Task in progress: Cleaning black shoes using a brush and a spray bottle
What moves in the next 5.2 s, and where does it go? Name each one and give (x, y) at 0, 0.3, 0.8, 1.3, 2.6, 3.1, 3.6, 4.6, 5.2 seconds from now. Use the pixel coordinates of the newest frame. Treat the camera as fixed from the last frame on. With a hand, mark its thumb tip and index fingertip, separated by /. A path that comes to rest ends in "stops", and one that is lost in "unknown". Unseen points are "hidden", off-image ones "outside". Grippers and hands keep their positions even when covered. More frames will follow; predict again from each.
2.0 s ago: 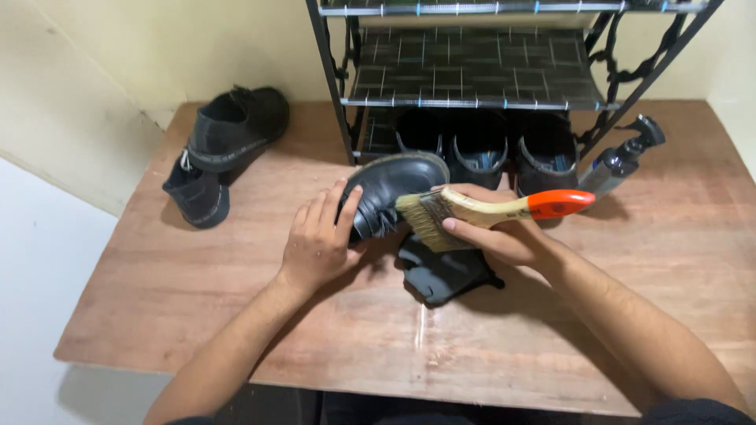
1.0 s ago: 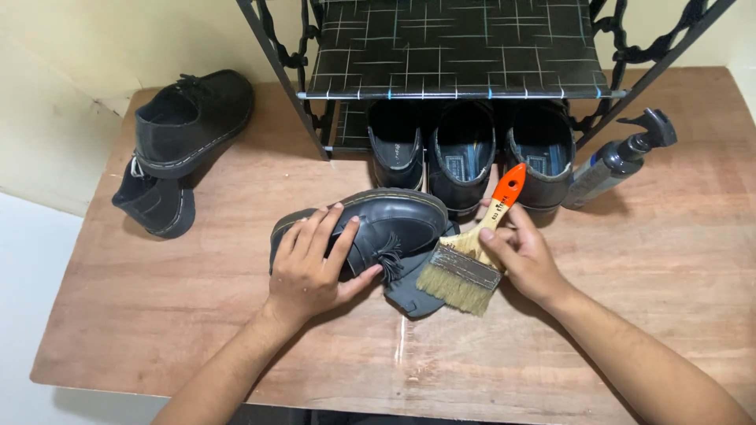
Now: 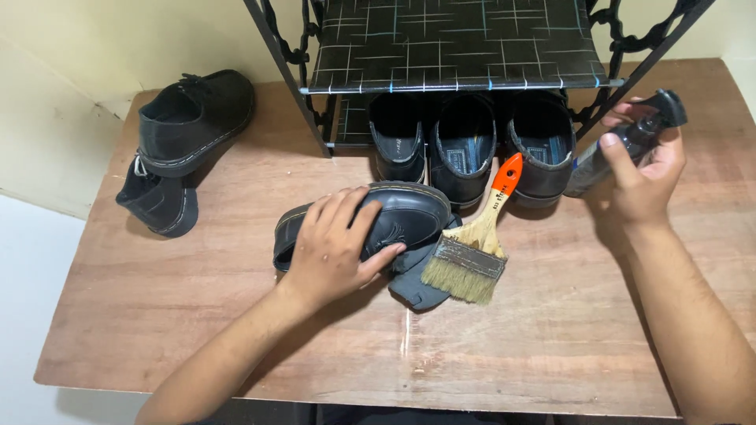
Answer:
dark spray bottle: (620, 145) (610, 155) (525, 225) (480, 244) stops
left hand: (403, 247)/(379, 203) (412, 230)/(404, 190) (402, 229)/(399, 204) (401, 232)/(399, 205) stops
right hand: (607, 135)/(636, 107) (589, 145)/(622, 108) (490, 239)/(477, 190) (443, 241)/(436, 226) (441, 241)/(438, 234) (442, 246)/(441, 238) (443, 243)/(440, 235) (445, 241)/(435, 225) (438, 251)/(425, 223)

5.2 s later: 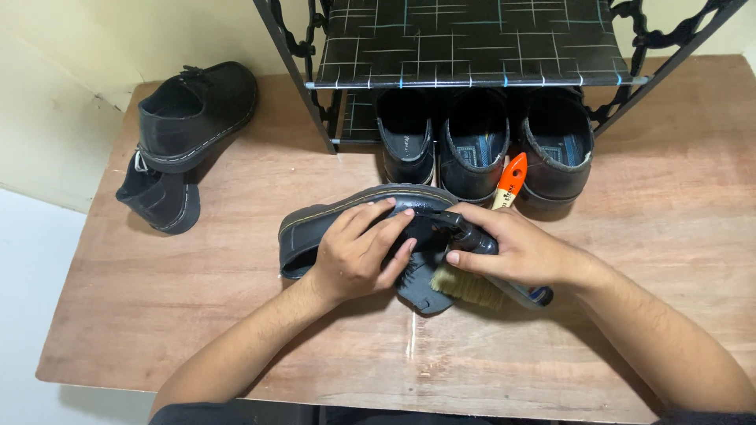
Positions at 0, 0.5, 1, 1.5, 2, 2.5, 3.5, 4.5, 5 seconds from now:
black leather tassel loafer: (369, 230) (363, 235) (355, 241) (364, 238) (370, 237) (373, 236) (375, 234) (356, 238) (356, 236)
wooden brush with orange tip: (487, 234) (487, 234) (487, 234) (487, 234) (487, 234) (487, 234) (492, 211) (391, 162) (421, 171)
dark spray bottle: (494, 255) (455, 256) (436, 268) (548, 231) (630, 220) (625, 223) stops
left hand: (410, 240)/(413, 214) (378, 235)/(371, 213) (342, 261)/(340, 233) (380, 263)/(365, 217) (430, 258)/(415, 197) (426, 256)/(417, 198) (367, 256)/(368, 218) (344, 240)/(347, 226) (348, 243)/(345, 226)
right hand: (448, 259)/(434, 229) (411, 263)/(396, 233) (391, 272)/(387, 257) (517, 229)/(522, 183) (622, 203)/(654, 168) (652, 246)/outside (472, 227)/(473, 211) (380, 191)/(362, 172) (438, 207)/(382, 179)

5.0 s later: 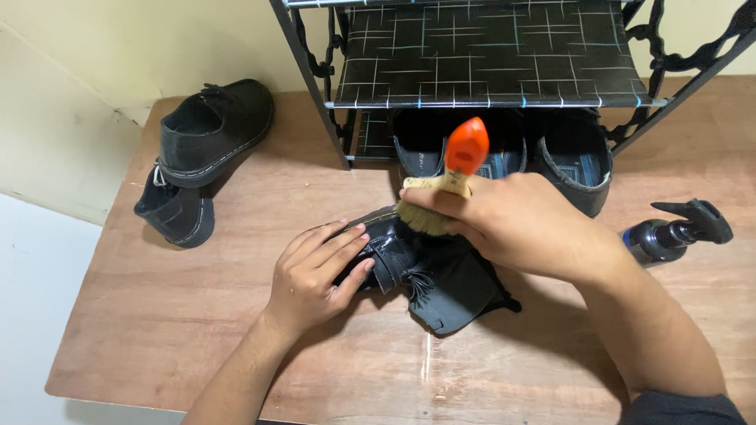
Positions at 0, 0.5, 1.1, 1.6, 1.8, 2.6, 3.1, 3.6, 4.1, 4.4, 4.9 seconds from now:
wooden brush with orange tip: (446, 185) (418, 203) (383, 226) (458, 186) (431, 194) (447, 173) (424, 175) (395, 208) (397, 214) (444, 186) (408, 191)
left hand: (370, 257)/(367, 240) (373, 265)/(371, 239) (378, 267)/(365, 246) stops
right hand: (462, 221)/(406, 193) (436, 221)/(379, 213) (398, 238)/(375, 249) (454, 228)/(412, 207) (426, 234)/(381, 215) (447, 223)/(405, 195) (434, 216)/(387, 195) (408, 229)/(379, 240) (405, 245)/(360, 236) (445, 228)/(399, 208) (407, 241)/(372, 221)

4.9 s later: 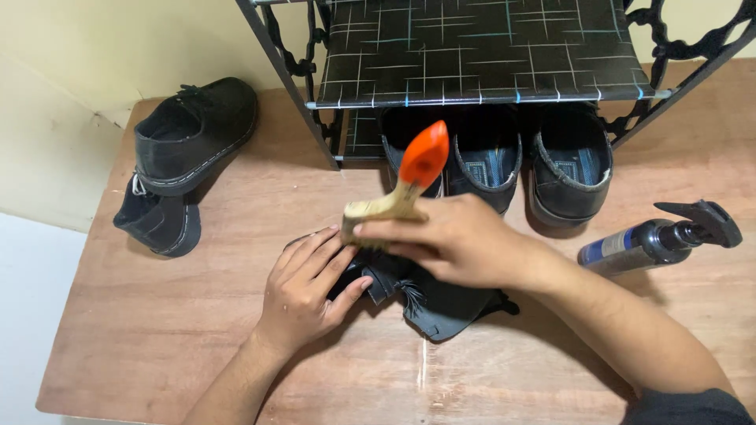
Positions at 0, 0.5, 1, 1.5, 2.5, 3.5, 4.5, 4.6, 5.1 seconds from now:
wooden brush with orange tip: (397, 198) (436, 175) (388, 208) (426, 170) (414, 177) (441, 168) (384, 204) (383, 203) (374, 213)
left hand: (370, 276)/(356, 247) (364, 272)/(353, 246) (360, 273)/(338, 265) (359, 276)/(342, 259) (366, 279)/(351, 263) (362, 275)/(354, 255) (375, 284)/(366, 249) stops
right hand: (398, 251)/(359, 233) (434, 232)/(396, 204) (393, 263)/(349, 244) (423, 232)/(384, 200) (387, 237)/(358, 196) (442, 225)/(397, 190) (407, 241)/(366, 228) (405, 239)/(367, 228) (401, 248)/(357, 234)

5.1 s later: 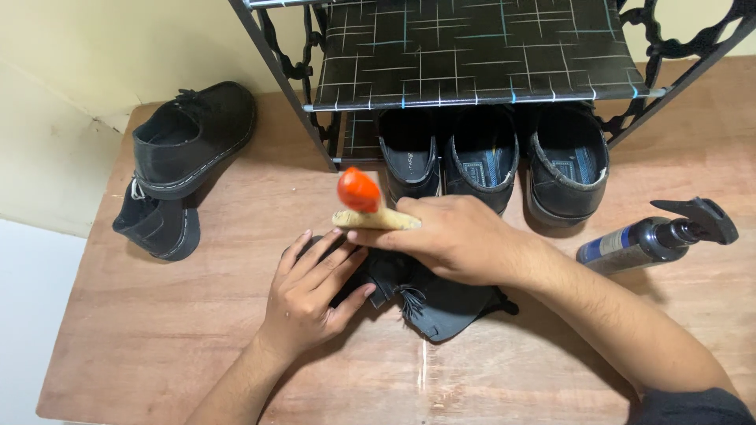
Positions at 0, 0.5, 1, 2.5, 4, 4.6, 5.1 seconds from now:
black leather tassel loafer: (374, 263) (375, 261) (375, 257) (375, 259) (374, 262) (374, 275) (374, 281)
wooden brush with orange tip: (372, 215) (394, 180) (431, 157) (399, 187) (395, 197) (386, 218) (383, 215)
left hand: (372, 282)/(363, 251) (371, 283)/(364, 250) (372, 283)/(365, 251) (372, 285)/(365, 251) (372, 285)/(364, 251) (371, 284)/(358, 261) (346, 278)/(346, 279)
right hand: (399, 249)/(355, 235) (406, 236)/(366, 214) (429, 218)/(395, 182) (406, 225)/(375, 209) (400, 245)/(365, 227) (390, 271)/(354, 250) (385, 274)/(354, 255)

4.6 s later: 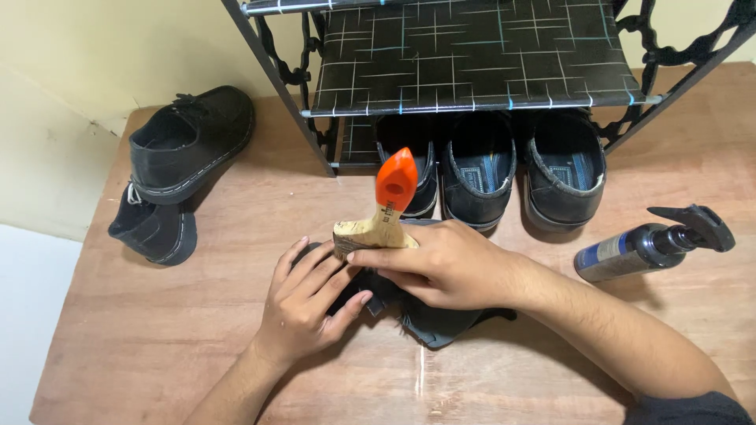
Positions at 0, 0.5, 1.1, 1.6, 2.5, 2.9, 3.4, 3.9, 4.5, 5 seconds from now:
black leather tassel loafer: (371, 281) (370, 287) (377, 268) (375, 266) (374, 269) (375, 271) (374, 276) (371, 288) (371, 286) (374, 279)
wooden brush with orange tip: (383, 224) (380, 221) (405, 187) (416, 171) (400, 198) (393, 211) (378, 234) (370, 250) (367, 247) (376, 224)
left hand: (368, 290)/(355, 266) (342, 284)/(342, 285) (382, 309)/(372, 250) (384, 313)/(370, 249) (384, 313)/(374, 257) (382, 310)/(375, 255) (384, 310)/(371, 257) (381, 310)/(365, 267) stops
right hand: (387, 277)/(351, 256) (382, 281)/(351, 262) (413, 243)/(378, 221) (414, 228)/(386, 200) (398, 243)/(367, 224) (395, 252)/(365, 233) (401, 248)/(355, 241) (390, 266)/(377, 267) (390, 271)/(376, 267) (389, 263)/(352, 245)

